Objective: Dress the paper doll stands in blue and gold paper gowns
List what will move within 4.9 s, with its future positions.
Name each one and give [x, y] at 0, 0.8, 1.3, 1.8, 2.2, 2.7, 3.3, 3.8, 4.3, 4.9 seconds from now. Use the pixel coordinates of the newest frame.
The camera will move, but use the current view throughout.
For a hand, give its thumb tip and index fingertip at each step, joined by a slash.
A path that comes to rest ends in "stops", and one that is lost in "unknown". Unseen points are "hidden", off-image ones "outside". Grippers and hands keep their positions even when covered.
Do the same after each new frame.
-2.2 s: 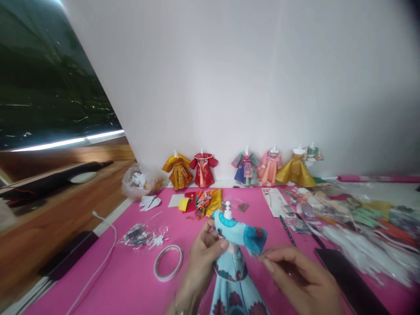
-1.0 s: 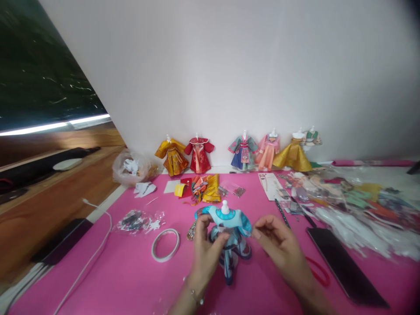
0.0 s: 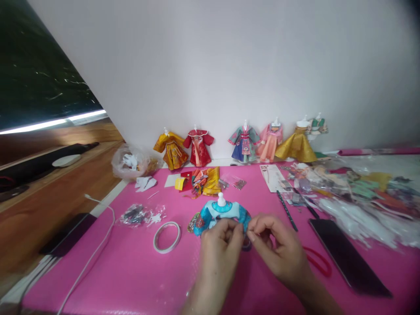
light blue floral gown on doll stand: [222, 217] [222, 217] [222, 217] [222, 217] [222, 217] [222, 217] [222, 217] [223, 231] stops
left hand: [241, 224]/[244, 238] [243, 223]/[241, 237] [241, 223]/[241, 238] [242, 229]/[243, 242] [242, 228]/[244, 241] [243, 226]/[247, 239] [186, 218]/[189, 219] [207, 221]/[207, 213] stops
right hand: [250, 232]/[255, 239] [249, 229]/[244, 227] [247, 227]/[250, 236] [251, 229]/[253, 234] [253, 229]/[250, 234] [250, 231]/[248, 230] [246, 227]/[246, 226] [253, 222]/[245, 226] [247, 220]/[243, 226] [244, 225]/[244, 230]

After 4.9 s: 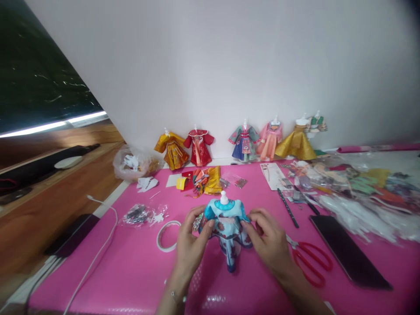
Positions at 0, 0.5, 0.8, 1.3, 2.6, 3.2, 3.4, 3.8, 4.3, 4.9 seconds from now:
light blue floral gown on doll stand: [227, 227] [228, 228] [230, 229] [229, 227] [235, 206] [236, 203] [236, 203] [235, 203] stops
left hand: [212, 219]/[210, 210] [221, 207]/[217, 195] [228, 198]/[221, 203] [233, 188]/[236, 191] [236, 192]/[231, 186] [236, 190]/[233, 184] [238, 190]/[234, 184] [241, 190]/[234, 180] [238, 189]/[230, 178] [236, 193]/[230, 180]
right hand: [246, 222]/[246, 226] [252, 227]/[249, 214] [260, 228]/[256, 217] [277, 221]/[274, 213] [251, 204]/[251, 205] [247, 197]/[246, 201] [247, 195]/[248, 195] [247, 190]/[248, 195] [244, 197]/[246, 199] [246, 199]/[247, 202]

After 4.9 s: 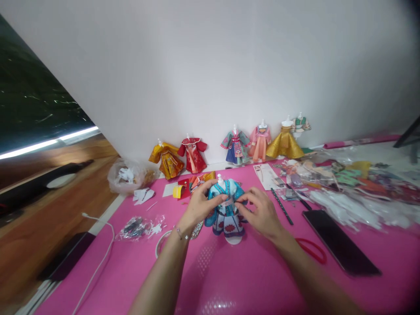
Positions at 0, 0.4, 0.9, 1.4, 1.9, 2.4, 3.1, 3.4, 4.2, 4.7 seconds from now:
light blue floral gown on doll stand: [226, 208] [230, 212] [233, 213] stops
left hand: [228, 197]/[222, 185] [231, 207]/[225, 185] [234, 212]/[229, 186] [233, 215]/[230, 196] [231, 215]/[232, 205] [231, 215]/[231, 206] [235, 209]/[228, 188] [230, 213]/[222, 186] [232, 214]/[229, 195] [235, 214]/[231, 208]
right hand: [239, 201]/[240, 204] [240, 194]/[237, 187] [244, 218]/[248, 221] [243, 212]/[245, 219] [243, 212]/[245, 218] [243, 210]/[244, 217] [243, 206]/[240, 184] [237, 212]/[232, 188] [231, 215]/[229, 201] [232, 213]/[231, 205]

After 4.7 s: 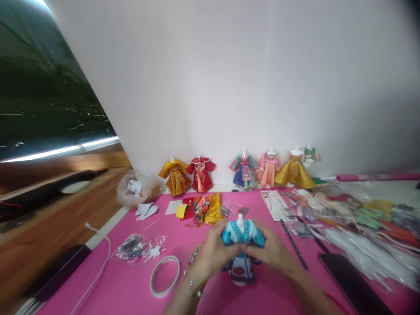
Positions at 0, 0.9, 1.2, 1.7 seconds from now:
left hand: [244, 248]/[241, 239] [248, 251]/[242, 243] [248, 244]/[239, 219] [243, 220]/[238, 221]
right hand: [242, 245]/[240, 236] [243, 255]/[242, 234] [245, 254]/[245, 233] [245, 258]/[245, 244]

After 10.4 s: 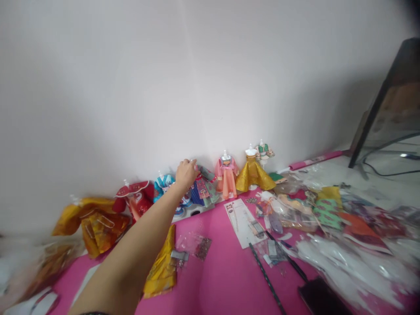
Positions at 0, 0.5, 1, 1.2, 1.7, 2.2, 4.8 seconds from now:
left hand: [199, 170]/[196, 162] [199, 261]/[207, 234] outside outside unknown

